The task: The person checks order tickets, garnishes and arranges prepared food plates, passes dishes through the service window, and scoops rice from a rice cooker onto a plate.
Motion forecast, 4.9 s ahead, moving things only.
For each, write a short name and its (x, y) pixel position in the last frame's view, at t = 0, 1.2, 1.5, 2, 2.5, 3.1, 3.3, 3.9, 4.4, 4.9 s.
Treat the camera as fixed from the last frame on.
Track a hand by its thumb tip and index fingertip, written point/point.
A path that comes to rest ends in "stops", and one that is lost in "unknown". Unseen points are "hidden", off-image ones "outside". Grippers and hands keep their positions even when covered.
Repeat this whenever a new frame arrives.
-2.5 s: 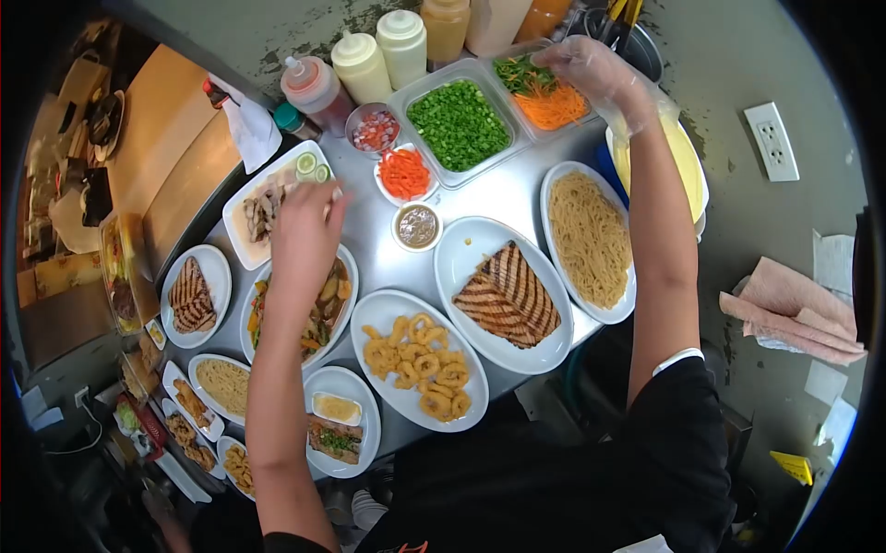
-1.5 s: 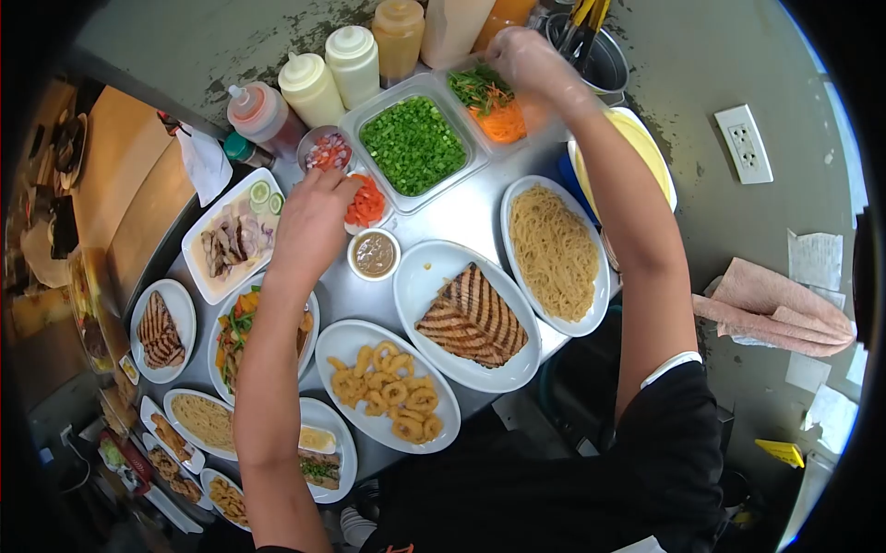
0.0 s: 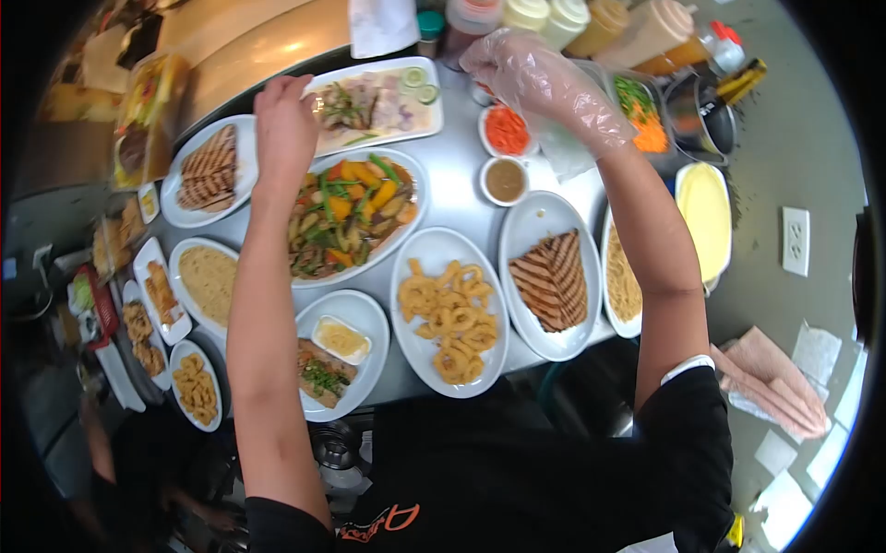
rectangular white plate of meat salad with cucumber slices: (371, 106) (371, 106) (367, 106) (362, 110) (246, 98) outside outside outside outside outside
pinch of green garnish: (343, 106) (343, 106) (343, 106) (335, 116) (215, 103) outside outside outside hidden hidden
pinch of diced tomato garnish: hidden hidden (365, 98) (359, 103) (245, 85) outside outside outside hidden hidden
left hand: (312, 96)/(313, 77) (380, 109)/(382, 102) (290, 116)/(292, 114) (289, 121)/(289, 117) (169, 132)/(174, 126) (180, 370)/(180, 350) (180, 374)/(179, 354) (175, 361)/(178, 346) (151, 354)/(154, 341) unknown
right hand: (483, 75)/(476, 71) (418, 62)/(408, 58) (448, 137)/(458, 133) (427, 124)/(427, 133) (315, 96)/(321, 96) outside outside outside (184, 14)/(194, 13) (220, 434)/(222, 393)

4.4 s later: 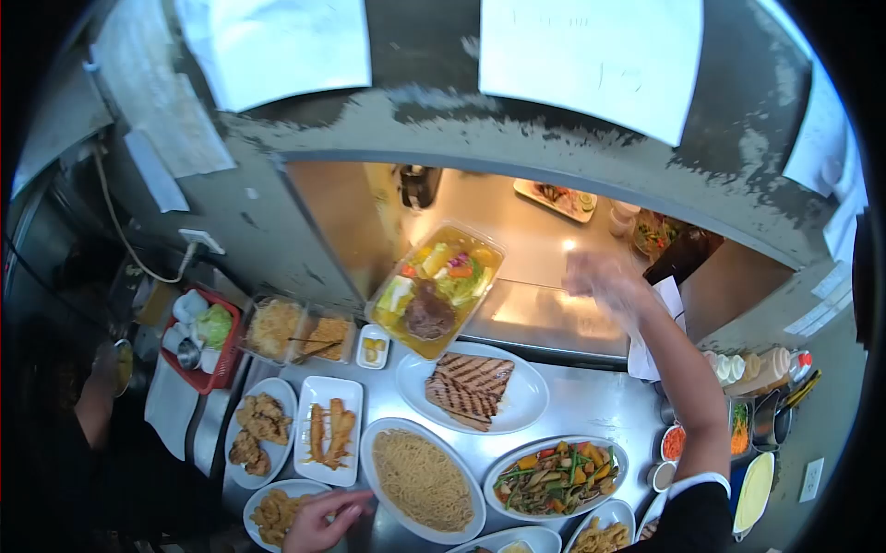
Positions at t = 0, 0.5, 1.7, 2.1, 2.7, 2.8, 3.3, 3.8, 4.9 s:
oval plate of fried fish with scallions and sauce cup: (507, 543) (507, 543) outside outside outside stops
fried spring roll: (342, 435) (342, 435) (342, 435) (342, 435) (342, 435) (342, 435) (340, 431) (322, 429) (323, 431)
left hand: (357, 512)/(363, 500) (365, 395)/(374, 323) outside (220, 476)/(215, 466) (322, 467)/(301, 447) (335, 473)/(307, 445) (328, 466)/(315, 450) (296, 457)/(283, 439) unknown
right hand: (580, 266)/(569, 260) outside outside outside outside outside (357, 431)/(343, 411) (340, 431)/(333, 415) outside

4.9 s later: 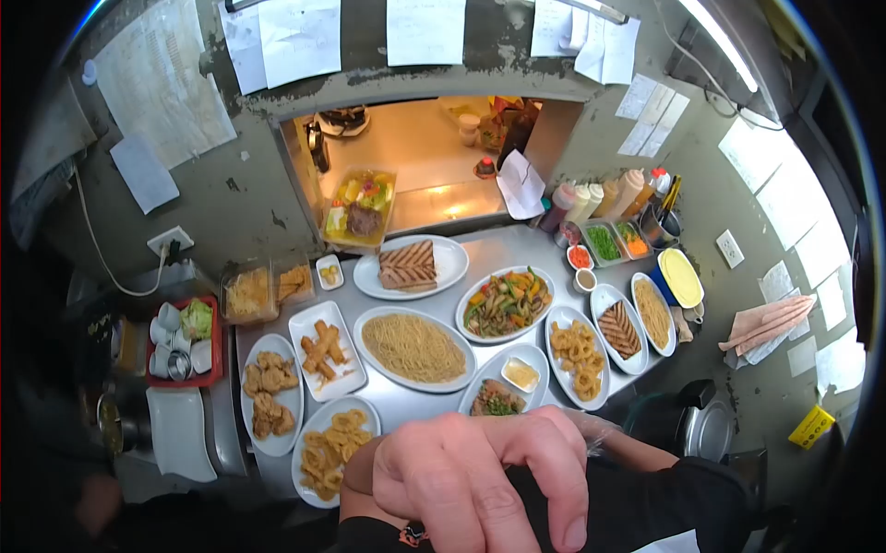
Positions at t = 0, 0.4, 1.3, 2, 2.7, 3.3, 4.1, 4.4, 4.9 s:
oval plate of fried fish with scallions and sauce cup: (504, 386) (504, 399) (536, 352) (519, 336) (493, 344) (492, 338) stops
rectangular white plate of spring rolls: (327, 351) (327, 351) (327, 351) (327, 351) (329, 344) (324, 348) (341, 360) (345, 358) (367, 349)
fried spring roll: (321, 350) (321, 350) (321, 350) (321, 350) (321, 350) (319, 343) (337, 359) (342, 356) (363, 347)
left hand: outside (457, 417)/(451, 410) (508, 398)/(502, 389) (308, 386)/(310, 392) (309, 376)/(308, 375) (302, 382)/(299, 378) (314, 401)/(314, 397) (317, 397)/(317, 394) (333, 388)/(333, 384)
right hand: (542, 429)/(549, 434) (530, 416)/(526, 421) (578, 353)/(572, 357) (560, 339)/(550, 334) (538, 347)/(529, 348) (539, 337)/(531, 338) stops

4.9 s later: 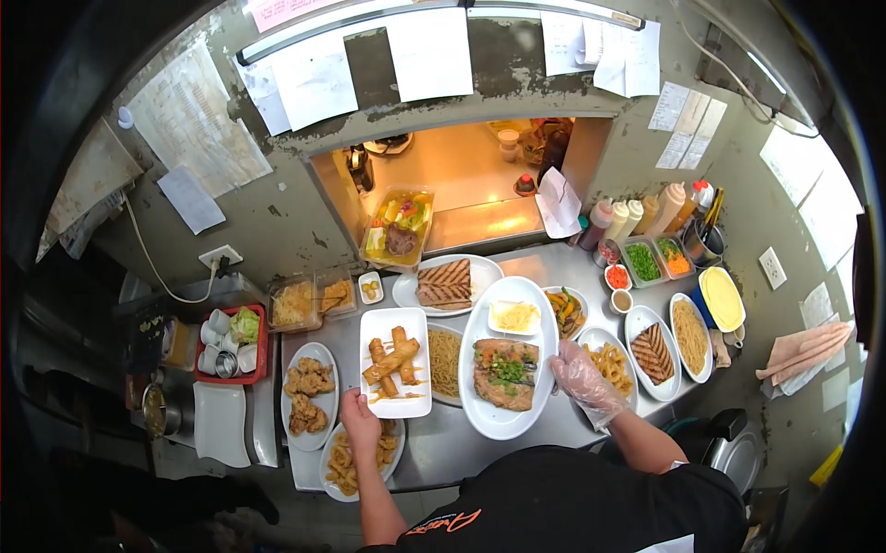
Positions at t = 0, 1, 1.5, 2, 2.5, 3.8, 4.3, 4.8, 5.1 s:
oval plate of fried fish with scallions and sauce cup: (508, 358) (519, 352) (526, 348) (527, 343) (530, 340) (526, 306) (492, 199) (452, 167) (448, 167)
rectangular white plate of spring rolls: (396, 362) (415, 354) (420, 347) (424, 345) (423, 342) (422, 345) (464, 295) (467, 225) (476, 226)
fried spring roll: (390, 361) (412, 351) (417, 343) (420, 342) (419, 339) (419, 340) (459, 292) (464, 223) (474, 223)
left hand: (360, 396)/(362, 392) (376, 386)/(379, 381) (380, 379)/(383, 376) (384, 376)/(387, 374) (383, 375)/(387, 372) (382, 377)/(386, 375) (418, 328)/(424, 327) (431, 253)/(434, 254) (446, 250)/(448, 249)
right hand: (552, 360)/(543, 358) (564, 354)/(558, 353) (568, 351)/(561, 349) (572, 348)/(568, 344) (574, 343)/(569, 340) (566, 305)/(562, 308) (518, 201)/(519, 206) (472, 169)/(475, 173) (467, 166)/(472, 169)

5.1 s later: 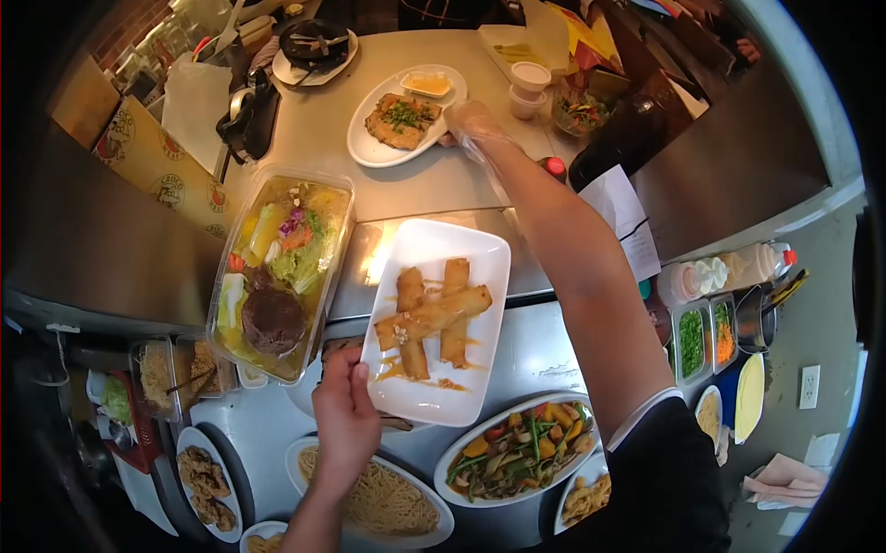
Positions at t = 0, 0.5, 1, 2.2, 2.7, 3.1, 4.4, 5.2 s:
rectangular white plate of spring rolls: (436, 322) (488, 267) (525, 266) hidden (554, 281) stops
fried spring roll: (433, 317) (488, 251) (526, 251) hidden hidden (547, 269) stops
empty round white plate: hidden hidden hidden outside outside outside (724, 544) outside
left hand: (363, 361)/(370, 353) (432, 299)/(434, 297) (482, 303)/(476, 287) outside outside outside outside/(710, 545) outside
right hand: (443, 116)/(453, 122) (501, 119)/(504, 110) outside outside outside outside (751, 534)/(761, 526) unknown

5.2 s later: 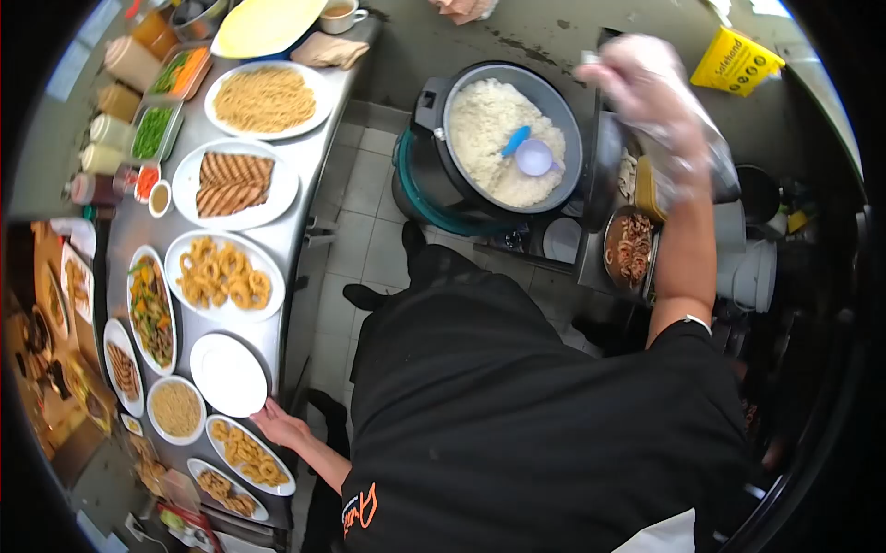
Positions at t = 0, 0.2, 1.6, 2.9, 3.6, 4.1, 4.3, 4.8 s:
empty round white plate: (228, 375) (237, 362) (231, 353) stops
rice cooker lid: (651, 138) (672, 170) stops
blue rice paddle: (516, 140) (516, 140) (478, 77) (450, 112) (526, 100) (536, 101) (535, 102) (524, 112)
small purple cup: (534, 158) (534, 158) (511, 119) (481, 158) (553, 112) (563, 108) (560, 111) (565, 149)
left hand: (248, 415)/(253, 403) (257, 366)/(243, 363) (471, 95)/(471, 90) (434, 117)/(429, 134) (522, 99)/(499, 113) (521, 88)/(498, 104) (519, 90)/(497, 106) (510, 125)/(513, 108)
right hand: (577, 75)/(599, 79) (586, 132)/(585, 128) (526, 126)/(523, 129) (490, 166)/(491, 176) (553, 125)/(542, 135) (566, 122)/(556, 131) (567, 129)/(559, 139) (589, 168)/(573, 162)

